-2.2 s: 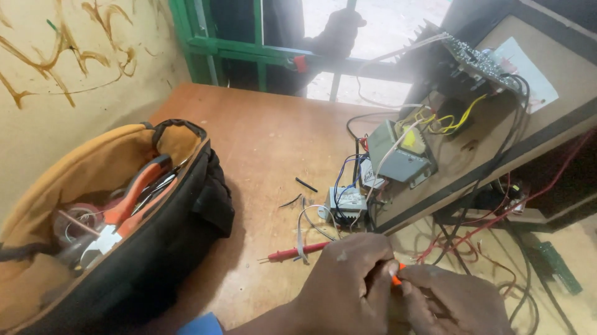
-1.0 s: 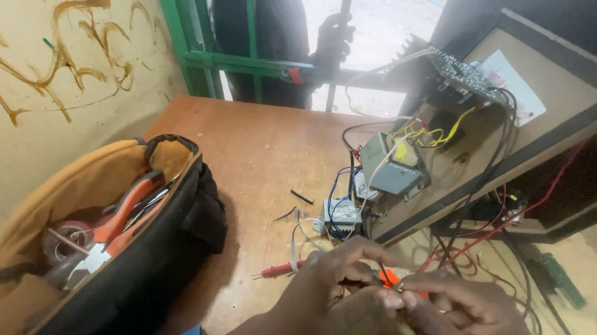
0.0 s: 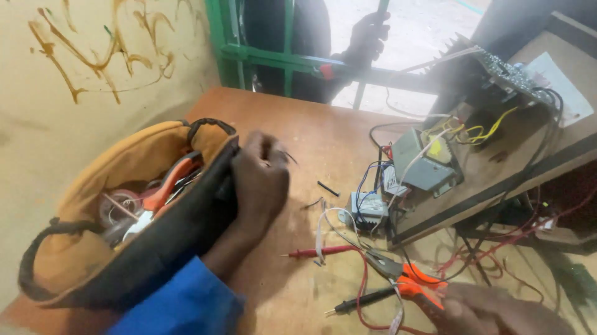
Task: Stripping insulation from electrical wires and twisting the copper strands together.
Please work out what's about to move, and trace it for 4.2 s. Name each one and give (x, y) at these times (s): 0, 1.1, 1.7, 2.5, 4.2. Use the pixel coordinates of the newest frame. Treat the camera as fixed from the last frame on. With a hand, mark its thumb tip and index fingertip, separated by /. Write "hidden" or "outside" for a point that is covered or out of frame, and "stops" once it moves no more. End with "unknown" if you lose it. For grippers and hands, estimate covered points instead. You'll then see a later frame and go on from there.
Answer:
left hand: (286, 151)/(288, 160) (414, 278)/(412, 271) (425, 279)/(429, 274) (363, 211)/(362, 219) (307, 179)/(297, 190)
right hand: (443, 297)/(442, 303) (434, 280)/(423, 267) (431, 284)/(415, 290) unknown

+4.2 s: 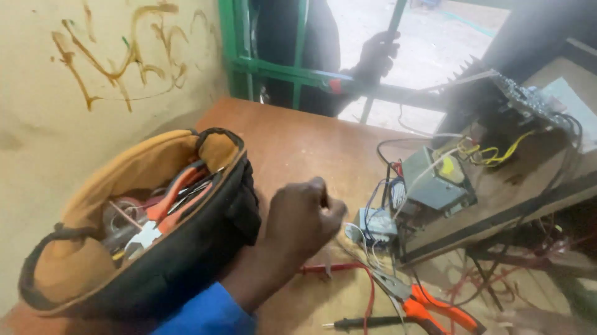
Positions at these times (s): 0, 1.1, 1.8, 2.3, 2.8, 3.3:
thin red and white wire strands: hidden (426, 286) (422, 288) (415, 288) (406, 264) (408, 256)
left hand: (309, 179)/(299, 190) (409, 288)/(414, 295) (420, 287)/(418, 270) (416, 290)/(409, 288) (369, 226)/(360, 230) (363, 207)/(360, 220)
right hand: (466, 294)/(454, 290) (445, 288)/(427, 271) (431, 290)/(424, 294) (417, 299)/(403, 300) (429, 295)/(424, 299) (434, 296)/(427, 294)

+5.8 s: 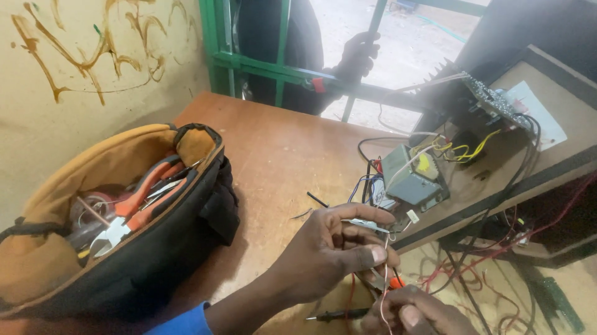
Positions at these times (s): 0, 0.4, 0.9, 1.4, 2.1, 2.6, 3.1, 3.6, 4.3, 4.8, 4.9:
orange-handled combination pliers: (396, 282) (398, 292) (404, 292) (419, 277) (405, 280) (319, 240) (302, 234) stops
orange-handled diagonal cutters: (132, 210) (132, 210) (132, 210) (132, 210) (132, 210) (132, 210) (132, 210) (141, 218) (395, 229) (380, 285) (380, 286)
thin red and white wire strands: (385, 274) (355, 257) (357, 264) (355, 264) (331, 248) (262, 211) (266, 216) (287, 223) (323, 235) (323, 275) (322, 274)
grey cable with plug: hidden (382, 310) (389, 316) (382, 291) (383, 303) (288, 297) (336, 305) (337, 302) (338, 298) (364, 297) (366, 296)
left hand: (384, 253)/(393, 228) (368, 232)/(371, 229) (365, 239)/(370, 236) (370, 233)/(373, 226) (346, 204)/(353, 201) (265, 208)/(275, 204) (269, 208)/(278, 204) (277, 213)/(286, 212) (322, 229)/(324, 228) (341, 250)/(347, 242) (343, 250)/(347, 243)
right hand: (402, 308)/(380, 321) (405, 311)/(429, 317) (400, 302)/(401, 288) (410, 293)/(400, 285) (401, 304)/(391, 288) (321, 267)/(333, 260) (273, 187)/(284, 189) (172, 217)/(172, 221) (415, 249)/(380, 226) (373, 303)/(363, 288) (370, 305)/(360, 289)

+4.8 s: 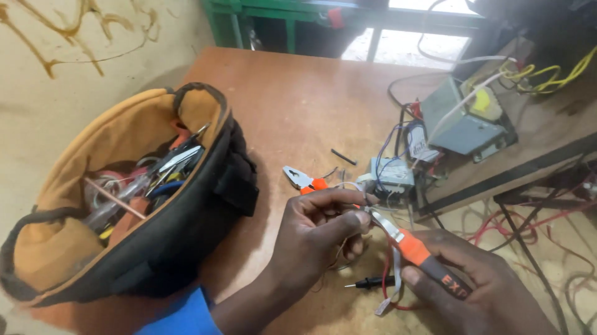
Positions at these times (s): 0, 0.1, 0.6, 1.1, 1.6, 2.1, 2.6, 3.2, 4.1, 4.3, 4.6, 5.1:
orange-handled diagonal cutters: (414, 249) (414, 250) (418, 254) (408, 235) (384, 280) (413, 291) stops
thin red and white wire strands: (347, 244) (345, 243) (340, 251) (309, 227) (315, 179) (360, 170) (336, 170) (351, 193) (472, 235) (475, 231) (487, 237) (490, 244)
grey cable with plug: (396, 272) (398, 271) (394, 274) (389, 330) (389, 330) (389, 330) (389, 330) (389, 330) hidden hidden hidden hidden
red lead wire: hidden hidden hidden hidden hidden hidden hidden hidden (502, 278) (502, 278) (502, 278) (507, 259)
left hand: (367, 216)/(374, 205) (368, 216)/(373, 207) (369, 223)/(374, 211) (321, 176)/(326, 162) (328, 104)/(307, 62) (355, 69)/(323, 45) (261, 52)/(241, 48) (274, 84)/(269, 69) (460, 246)/(451, 251) (460, 246)/(461, 258) (461, 255)/(456, 264) (477, 267)/(463, 269)
right hand: (407, 270)/(395, 254) (403, 271)/(391, 253) (404, 271)/(414, 285) (400, 255)/(424, 269) (384, 245)/(378, 209) (371, 216)/(358, 205) (404, 261)/(398, 261) (426, 269)/(408, 260) (480, 204)/(473, 238) (494, 204)/(477, 218) (525, 202)/(480, 188) (498, 201)/(489, 229)

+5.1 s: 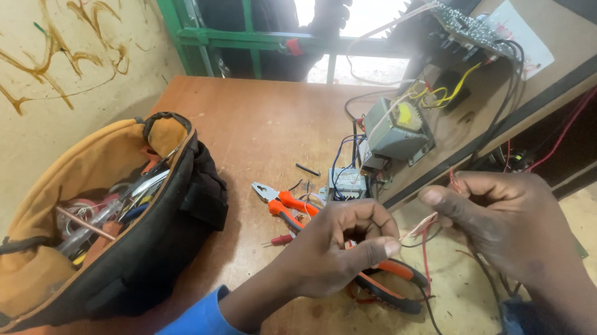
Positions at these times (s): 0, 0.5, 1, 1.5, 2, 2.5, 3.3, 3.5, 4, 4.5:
thin red and white wire strands: (416, 228) (419, 226) (427, 248) (417, 234) (402, 233) (400, 230) (404, 222) (401, 230) (384, 210) (378, 216)
red lead wire: (426, 237) (432, 243) (438, 246) (431, 248) (427, 253) (426, 255) (428, 257) (426, 260) (429, 256) (429, 261)
left hand: (399, 245)/(392, 250) (396, 254)/(391, 249) (418, 245)/(420, 237) (415, 248)/(412, 251) (406, 240)/(401, 243) (409, 245)/(391, 249) (398, 227)/(400, 228) (403, 232)/(399, 235) (363, 199)/(366, 212) (373, 199)/(372, 216)
right hand: (424, 193)/(421, 218) (440, 170)/(438, 215) (429, 181)/(451, 239) (433, 168)/(427, 233) (415, 212)/(403, 213) (406, 205)/(406, 227) (413, 202)/(408, 204) (403, 207)/(401, 222) (406, 207)/(400, 218) (392, 218)/(386, 180)

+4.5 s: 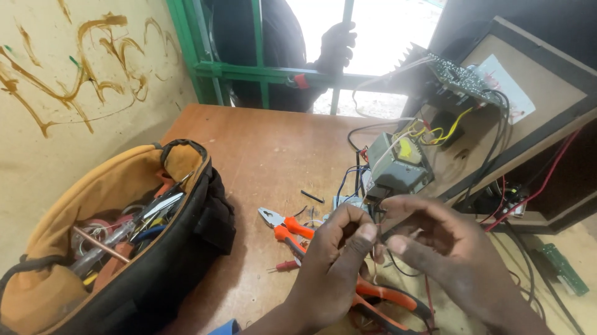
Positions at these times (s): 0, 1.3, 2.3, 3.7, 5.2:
thin red and white wire strands: (378, 242) (394, 240) (372, 201) (396, 242) (357, 230)
red lead wire: (427, 287) (429, 288) (450, 207) (429, 284) hidden
left hand: (373, 225)/(372, 242) (383, 249)/(368, 262) (315, 190)/(310, 210) (401, 251)/(394, 255) (326, 178)/(322, 200)
right hand: (392, 244)/(385, 207) (411, 233)/(409, 252) (492, 205)/(491, 223) (408, 237)/(404, 246) (382, 280)/(401, 296)

